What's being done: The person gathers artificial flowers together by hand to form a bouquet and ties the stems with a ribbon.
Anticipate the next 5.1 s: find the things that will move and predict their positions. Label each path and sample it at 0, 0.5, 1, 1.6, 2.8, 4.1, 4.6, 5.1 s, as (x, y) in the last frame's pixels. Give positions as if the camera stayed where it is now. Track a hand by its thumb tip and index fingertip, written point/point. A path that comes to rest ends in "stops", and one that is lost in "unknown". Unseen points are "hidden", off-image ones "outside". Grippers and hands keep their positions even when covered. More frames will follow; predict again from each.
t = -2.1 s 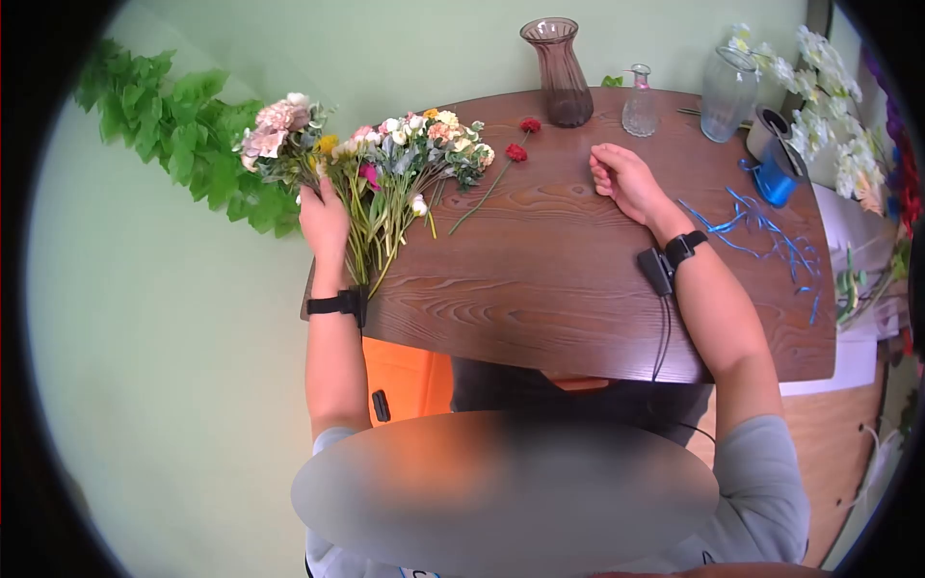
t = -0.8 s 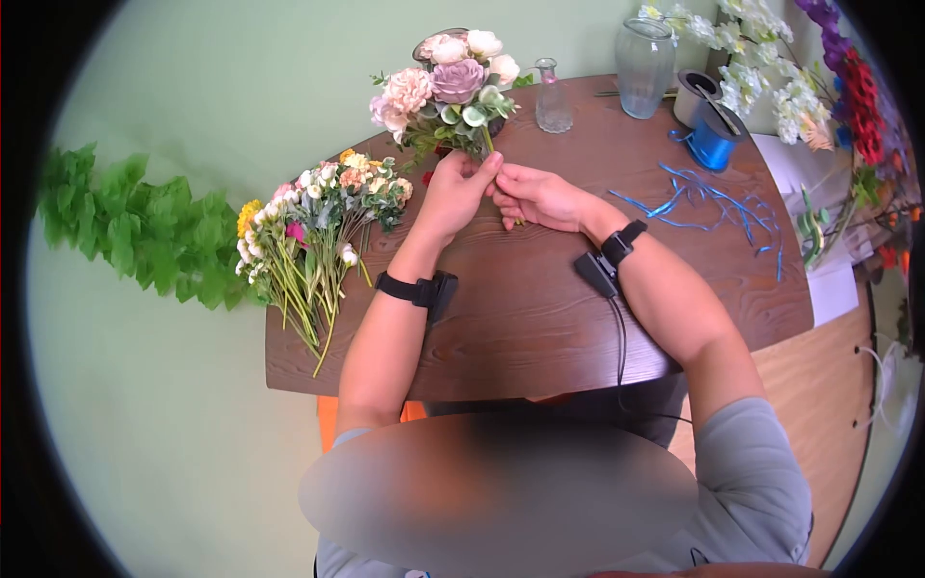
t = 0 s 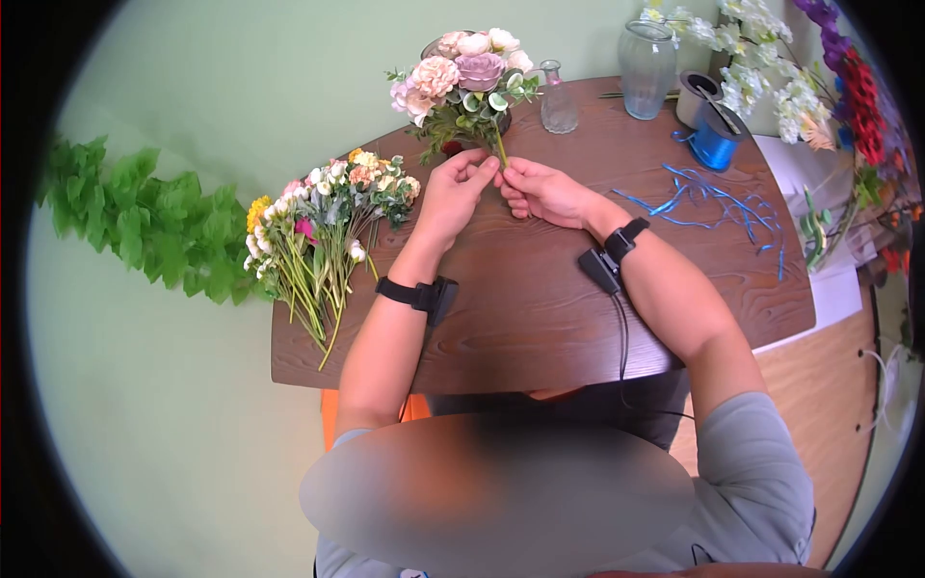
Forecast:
pink and mauve flower bouquet: (462, 98) (453, 103) (395, 104) (405, 109) (448, 100) hidden (451, 96) (451, 95)
white peony stem: hidden hidden (512, 79) (490, 81) hidden hidden hidden hidden
white peony stem: hidden hidden hidden hidden hidden (281, 233) (285, 232) (271, 211)
left hand: (494, 161)/(494, 158) (497, 159)/(504, 156) (439, 157)/(452, 166) (448, 164)/(458, 173) (461, 170)/(462, 166) (301, 260)/(295, 270) (311, 260)/(303, 273) (286, 243)/(283, 251)

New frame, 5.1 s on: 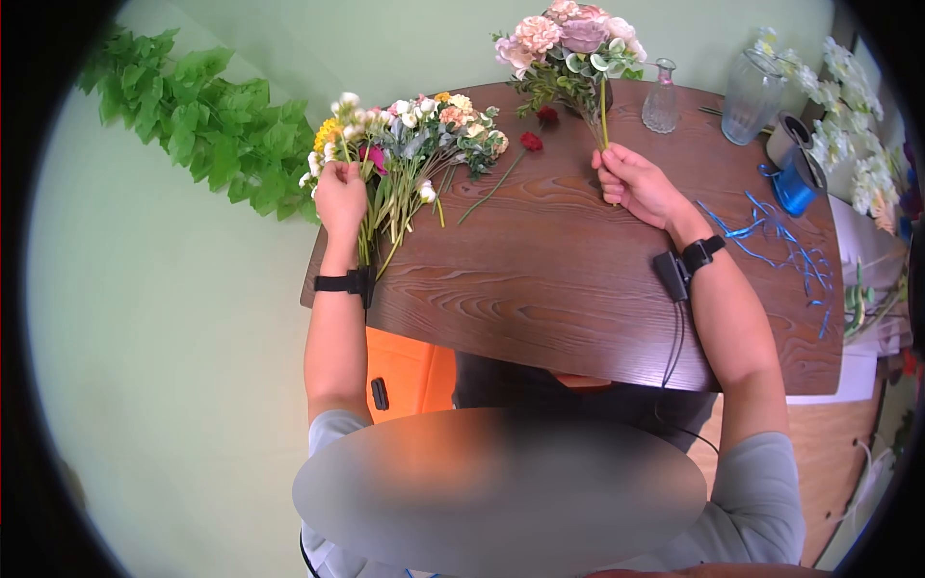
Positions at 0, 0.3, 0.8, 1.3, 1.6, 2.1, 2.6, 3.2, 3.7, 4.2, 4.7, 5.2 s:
pink and mauve flower bouquet: (572, 62) (574, 62) (584, 58) (595, 58) (592, 58) (580, 62) (580, 64) (578, 58) stops
white peony stem: (347, 130) (352, 102) (537, 100) (559, 84) (559, 83) hidden hidden hidden hidden hidden hidden hidden
white rosebud bunch with foliage: (409, 126) (409, 126) (409, 126) (409, 126) (409, 126) (409, 126) (409, 126) (409, 131) (396, 121) (375, 102) (387, 97) (363, 111)
left hand: (357, 166)/(351, 174) (378, 143)/(379, 147) (576, 147)/(576, 147) (593, 129)/(588, 131) (591, 127)/(589, 129) (581, 135)/(582, 131) (409, 160)/(409, 161) (415, 191)/(405, 195) (404, 178)/(395, 181) (387, 162)/(383, 163) (395, 163)/(406, 158) (404, 160)/(417, 157)

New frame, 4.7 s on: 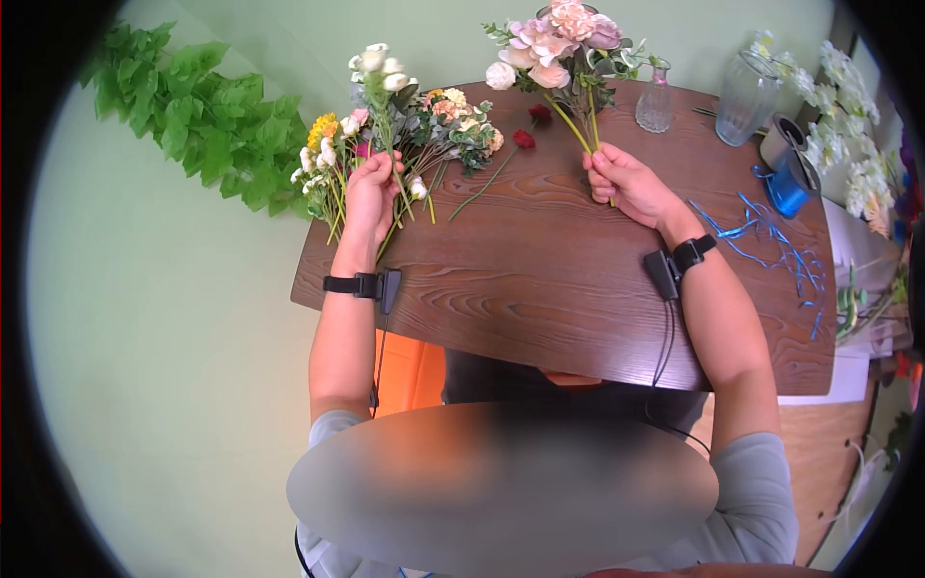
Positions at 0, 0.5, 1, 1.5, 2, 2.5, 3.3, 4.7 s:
pink and mauve flower bouquet: (568, 56) (567, 56) (581, 51) (590, 59) (578, 66) (582, 59) (561, 72) (564, 66)
white rosebud bunch with foliage: (380, 92) (355, 106) (507, 72) (535, 73) (522, 90) (538, 87) hidden hidden
left hand: (386, 159)/(397, 154) (395, 156)/(408, 153) (515, 162)/(521, 161) (573, 150)/(572, 157) (577, 146)/(575, 150) (597, 160)/(576, 164) (590, 146)/(576, 160) (426, 168)/(409, 163)

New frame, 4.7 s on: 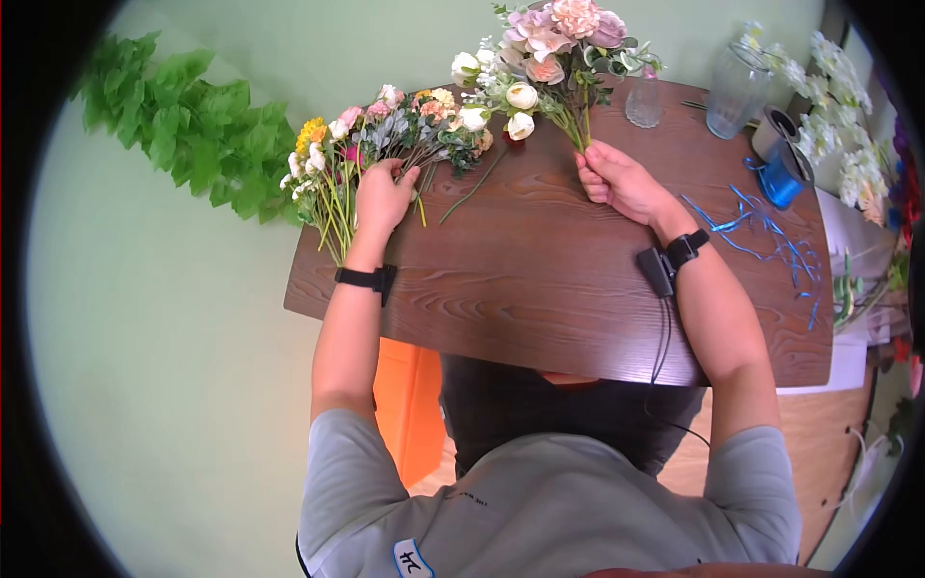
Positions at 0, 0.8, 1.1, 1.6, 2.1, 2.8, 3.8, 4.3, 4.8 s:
pink and mauve flower bouquet: (552, 64) (553, 63) (558, 61) (575, 59) (578, 71) (577, 60) (572, 64) (562, 66) (569, 62)
peach and cream flower bunch: (445, 124) (411, 102) (400, 85) (449, 72) (488, 59) (485, 55) (484, 55) hidden hidden
left hand: (415, 170)/(398, 166) (397, 154)/(390, 155) (393, 144)/(387, 142) (516, 137)/(510, 143) (562, 125)/(553, 133) (564, 124)/(556, 124) (565, 124)/(566, 137) (556, 151)/(549, 150) (417, 168)/(411, 164)
right hand: (586, 151)/(584, 167) (587, 150)/(584, 167) (588, 149)/(585, 165) (591, 149)/(588, 164) (588, 150)/(573, 161) (587, 151)/(566, 157) (585, 154)/(569, 166) (588, 146)/(581, 162) (590, 145)/(584, 160)

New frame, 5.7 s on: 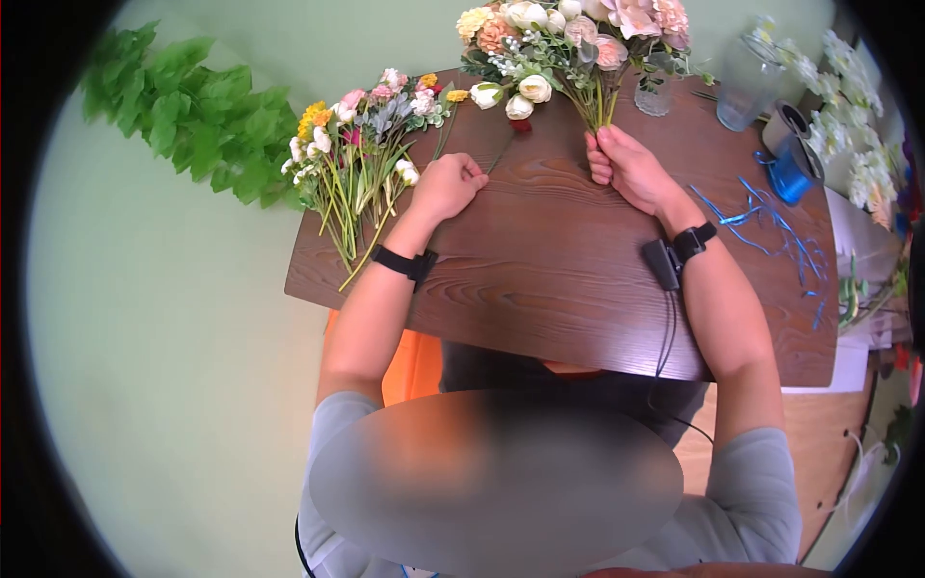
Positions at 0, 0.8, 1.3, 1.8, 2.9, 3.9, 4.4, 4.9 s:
white peony stem: (322, 152) (322, 152) (322, 152) (322, 152) (322, 148) (464, 58) (560, 48) (548, 52)
red carnation stem: (503, 150) (470, 147) stops
left hand: (486, 179)/(473, 179) (381, 169)/(366, 176) (371, 163)/(363, 169) (367, 156)/(357, 162) (331, 172)/(327, 173) (512, 142)/(513, 135) (608, 101)/(593, 108) (601, 100)/(584, 102)

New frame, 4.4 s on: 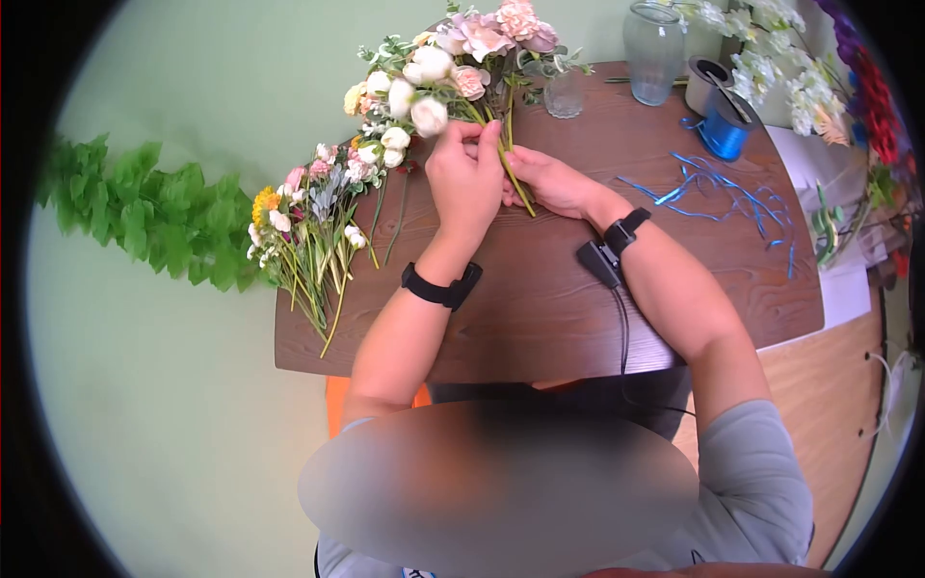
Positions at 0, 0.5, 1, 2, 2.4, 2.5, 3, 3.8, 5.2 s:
pink and mauve flower bouquet: (471, 69) (464, 78) stops
yellow flower stem: (266, 204) (266, 204) (266, 204) (266, 204) (266, 204) (266, 204) (264, 204) (234, 172) (286, 181)
left hand: (496, 127)/(485, 138) (487, 129)/(474, 136) (487, 131)/(474, 135) (399, 187)/(397, 195) (281, 258)/(282, 258) (283, 263)/(283, 263) (291, 246)/(286, 253) (267, 219)/(262, 221) (314, 215)/(316, 224)

